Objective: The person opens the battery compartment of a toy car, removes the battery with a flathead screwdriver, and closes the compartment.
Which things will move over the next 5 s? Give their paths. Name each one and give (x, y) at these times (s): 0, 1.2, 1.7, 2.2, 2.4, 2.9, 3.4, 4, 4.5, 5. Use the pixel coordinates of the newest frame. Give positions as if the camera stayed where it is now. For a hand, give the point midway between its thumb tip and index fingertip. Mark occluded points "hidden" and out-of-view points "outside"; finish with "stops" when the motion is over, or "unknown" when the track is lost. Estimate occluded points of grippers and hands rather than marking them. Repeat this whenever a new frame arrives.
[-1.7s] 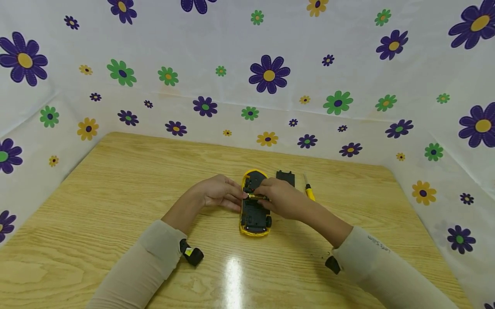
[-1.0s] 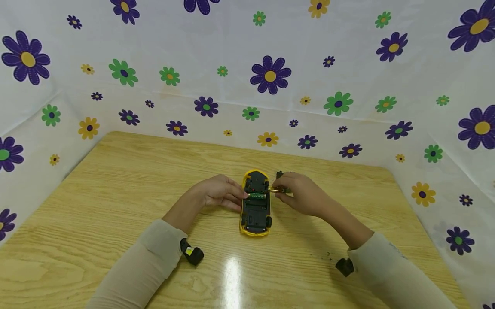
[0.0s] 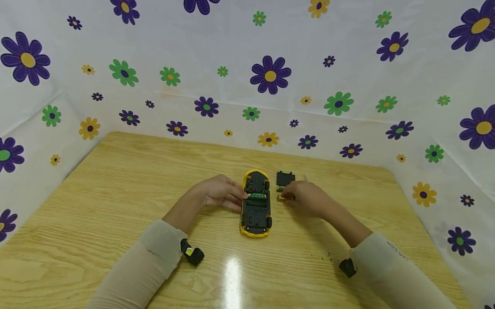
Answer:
green and gold battery: (258, 197) (258, 197) (258, 197) (257, 196) (256, 195) (255, 195) (261, 192) (278, 198) (277, 208) (274, 207)
right hand: (284, 200) (277, 190) (266, 191) (258, 197) (256, 197) (257, 195) (263, 193) (284, 190) (284, 197) (276, 209)

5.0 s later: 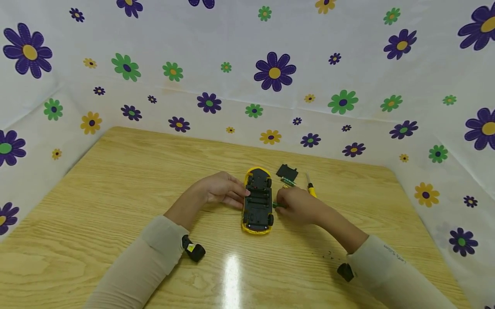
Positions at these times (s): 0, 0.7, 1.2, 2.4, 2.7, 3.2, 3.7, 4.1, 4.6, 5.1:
black battery cover: (287, 173) (287, 173) (287, 173) (287, 173) (287, 173) (288, 172) (291, 170) (294, 164) (287, 172) (269, 191)
green and gold battery: (276, 205) (289, 197) stops
right hand: (278, 207) (290, 200) (290, 199) (293, 168) (290, 167) (289, 169) (291, 164) (295, 157) (286, 163) (267, 181)

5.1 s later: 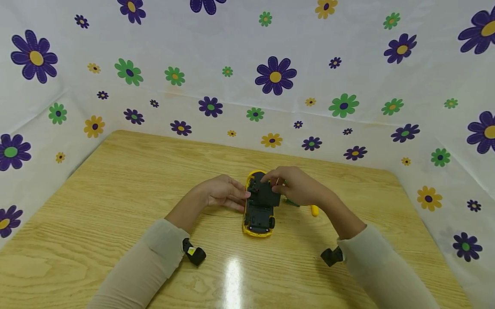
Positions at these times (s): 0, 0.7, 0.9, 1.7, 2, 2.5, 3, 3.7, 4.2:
yellow toy car: (258, 204) (258, 204) (258, 203) (259, 203) (259, 204) (259, 203) (257, 200) (249, 196) (248, 195)
black battery cover: (268, 195) (261, 199) (261, 198) (260, 200) (259, 202) (260, 202) (259, 199) hidden hidden
right hand: (268, 184) (260, 189) (259, 189) (261, 194) (264, 199) (263, 200) (258, 197) (254, 189) (251, 187)

